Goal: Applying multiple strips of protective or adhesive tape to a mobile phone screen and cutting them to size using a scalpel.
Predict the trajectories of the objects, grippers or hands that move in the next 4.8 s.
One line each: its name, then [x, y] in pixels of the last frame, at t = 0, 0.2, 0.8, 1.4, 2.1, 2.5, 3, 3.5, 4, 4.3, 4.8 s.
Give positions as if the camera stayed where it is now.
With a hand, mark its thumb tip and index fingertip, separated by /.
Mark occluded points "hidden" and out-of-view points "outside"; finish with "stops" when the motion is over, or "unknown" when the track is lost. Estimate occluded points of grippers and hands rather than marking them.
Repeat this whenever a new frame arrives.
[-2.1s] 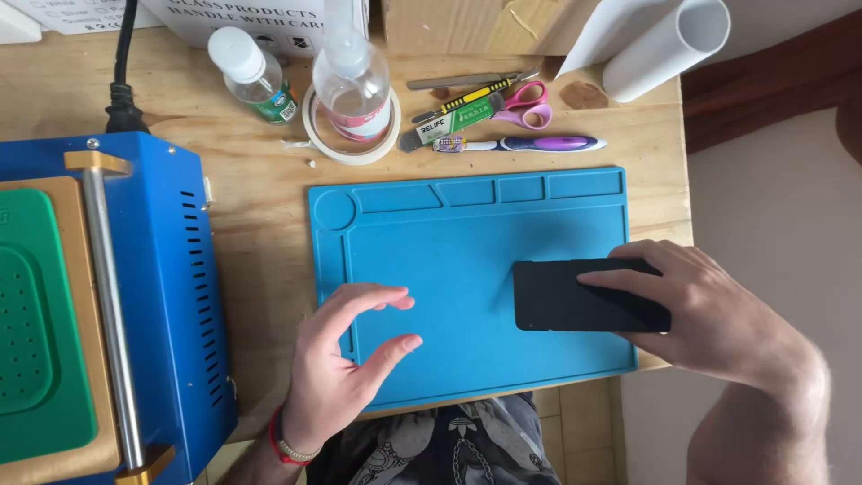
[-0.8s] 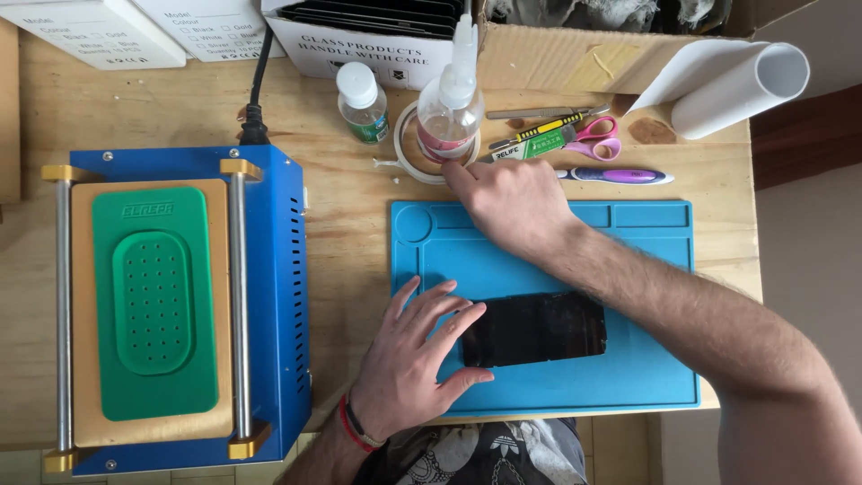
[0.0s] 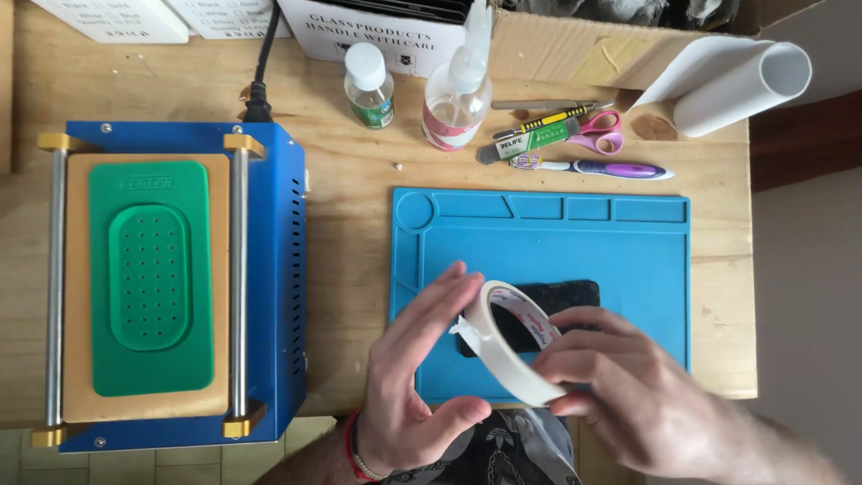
roll of white masking tape: [517, 342] [535, 344] [561, 354] [597, 417] [593, 355] [582, 359] [580, 370] [557, 372] [604, 342] [669, 332] [702, 319]
small scrap of tape: hidden hidden [510, 415] [462, 400] [327, 434] [363, 456] hidden hidden hidden hidden hidden
strip of white masking tape: hidden hidden hidden hidden hidden hidden hidden hidden [514, 375] [508, 344] [538, 352]
left hand: [481, 411]/[472, 284] [506, 348]/[506, 328] [510, 399]/[513, 400] [476, 385]/[476, 389] [364, 411]/[303, 430] [374, 458]/[348, 458] [333, 416]/[327, 390] [546, 452]/[490, 372] [469, 364]/[465, 369] [394, 337]/[382, 331] [432, 364]/[410, 349]
right hand: [550, 406]/[545, 381] [542, 404]/[543, 383] [514, 400]/[497, 361] [560, 469]/[564, 482] [584, 401]/[567, 389] [575, 414]/[548, 386] [572, 424]/[542, 400] [522, 430]/[505, 374] [568, 404]/[579, 374] [678, 368]/[651, 349] [706, 338]/[657, 340]

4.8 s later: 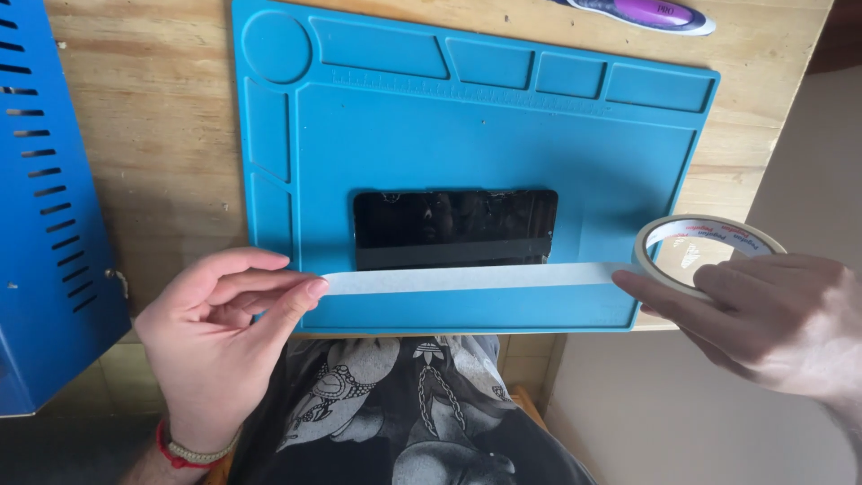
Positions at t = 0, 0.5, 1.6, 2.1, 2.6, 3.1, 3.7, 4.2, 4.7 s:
roll of white masking tape: [710, 261] [702, 269] [697, 268] [696, 269] [696, 268] [694, 268] [684, 269] stops
strip of white masking tape: [471, 278] [463, 272] [462, 268] [462, 269] [461, 267] stops
left hand: [322, 287]/[291, 265] [333, 279]/[292, 252] [330, 276]/[294, 248] [332, 276]/[296, 248] [332, 274]/[297, 249] [336, 273]/[309, 239] [338, 280]/[303, 246] [571, 417]/[582, 282] [472, 386]/[435, 266]
right hand: [692, 272]/[629, 270] [689, 291]/[608, 275] [674, 292]/[605, 266] [672, 296]/[602, 260] [674, 293]/[600, 259] [686, 289]/[609, 264] [682, 281]/[538, 264] [665, 288]/[572, 273] [658, 293]/[539, 262]

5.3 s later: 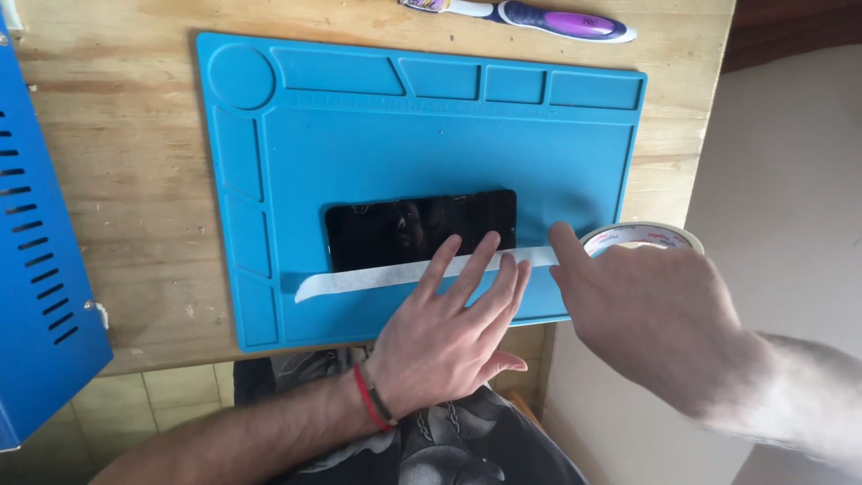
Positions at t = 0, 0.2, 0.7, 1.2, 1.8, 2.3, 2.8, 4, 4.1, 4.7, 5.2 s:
roll of white masking tape: [640, 257] [639, 260] [642, 269] [625, 271] [586, 290] [587, 292] [591, 281] [528, 387] [512, 363] [590, 262] [613, 235]
strip of white masking tape: hidden hidden hidden hidden hidden hidden hidden hidden [440, 358] [427, 275] [414, 264]
left hand: [526, 367]/[526, 266] [525, 354]/[513, 272] [519, 343]/[521, 252] [513, 343]/[523, 257] [513, 334]/[522, 253] [518, 333]/[520, 250] [506, 335]/[521, 250] [498, 369]/[481, 362] [462, 365]/[444, 358] [310, 267]/[292, 280] [297, 265]/[278, 284]
right hand: [557, 272]/[580, 242] [543, 263]/[573, 244] [561, 262]/[572, 245] [548, 258]/[575, 274] [539, 248]/[536, 249] [535, 246]/[542, 244] [556, 272]/[532, 273] [527, 438]/[525, 394] [523, 423]/[536, 389] [614, 282]/[576, 279] [646, 242]/[549, 254]

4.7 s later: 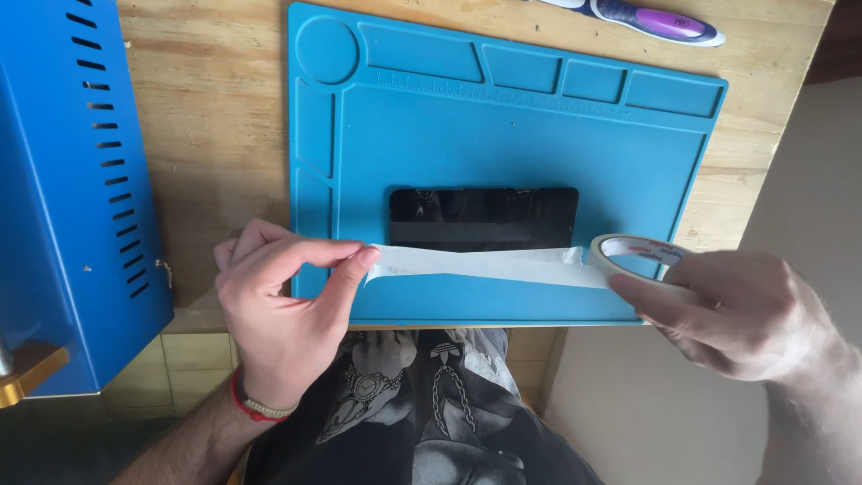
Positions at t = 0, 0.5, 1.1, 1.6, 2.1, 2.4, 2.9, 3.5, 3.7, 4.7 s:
roll of white masking tape: [646, 269] [682, 244] [687, 257] [652, 246] [638, 240] [635, 239] [636, 239] hidden hidden hidden
strip of white masking tape: [485, 267] [475, 255] [474, 254] [473, 250] [471, 247] [472, 247] [471, 246] [473, 245] [474, 246] [480, 249]
left hand: [375, 248]/[357, 260] [358, 245]/[339, 262] stops
right hand: [668, 291]/[632, 285] [714, 254]/[612, 257] [676, 277]/[610, 264] [640, 280]/[597, 254] [631, 272]/[595, 252] [629, 269]/[593, 252] [627, 266]/[596, 251] [636, 263]/[598, 247] [639, 258]/[600, 249] [640, 254]/[580, 215]

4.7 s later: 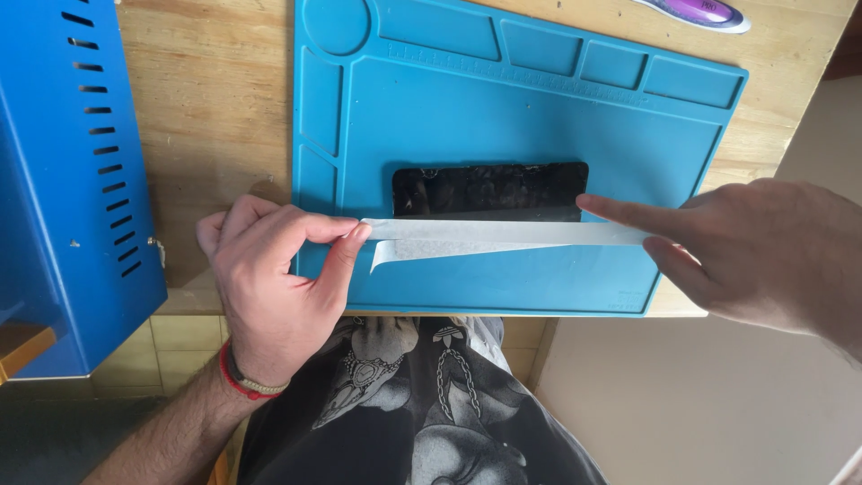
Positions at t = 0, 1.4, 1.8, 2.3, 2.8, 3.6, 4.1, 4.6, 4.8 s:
strip of white masking tape: [492, 232] [492, 225] [483, 221] [483, 220] [482, 219] [480, 218] stops
left hand: [362, 219]/[350, 241] [364, 224]/[345, 241] [360, 219]/[346, 240] [363, 221]/[349, 241] [363, 220]/[349, 244] [360, 216]/[351, 240] [491, 314]/[446, 225] [533, 316]/[540, 209] [541, 314]/[522, 200]
right hand: [653, 241]/[592, 200] [643, 207]/[687, 251] [622, 203]/[696, 260] [616, 204]/[694, 261] [614, 203]/[693, 259] [611, 197]/[666, 251] [610, 233]/[671, 235] stops

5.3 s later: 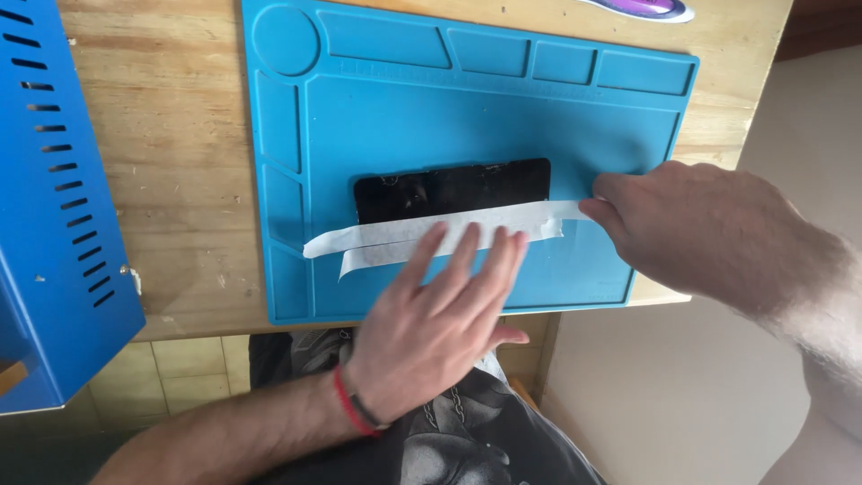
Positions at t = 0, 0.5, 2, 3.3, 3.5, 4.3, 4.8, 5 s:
black mobile phone screen: [454, 210] [447, 211] [454, 221] [382, 224] [382, 224] [380, 224] [372, 226] [372, 226]
roll of white masking tape: [677, 206] [670, 211] [534, 291] [661, 245] [613, 292] [524, 281] [503, 300] [499, 310]
strip of white masking tape: [442, 226] [430, 228] [350, 241] stops
left hand: [538, 341]/[521, 236] [573, 313]/[549, 206] [467, 341]/[425, 188] [369, 320]/[335, 204] [366, 384]/[342, 264] [393, 261]/[352, 165] [451, 307]/[440, 318] [423, 306]/[413, 315]
right hand: [594, 204]/[640, 230] [623, 230]/[574, 217] [476, 344]/[505, 259] [645, 233]/[674, 190] [591, 315]/[664, 259] [501, 310]/[536, 228] [463, 337]/[479, 269] [473, 367]/[507, 300]

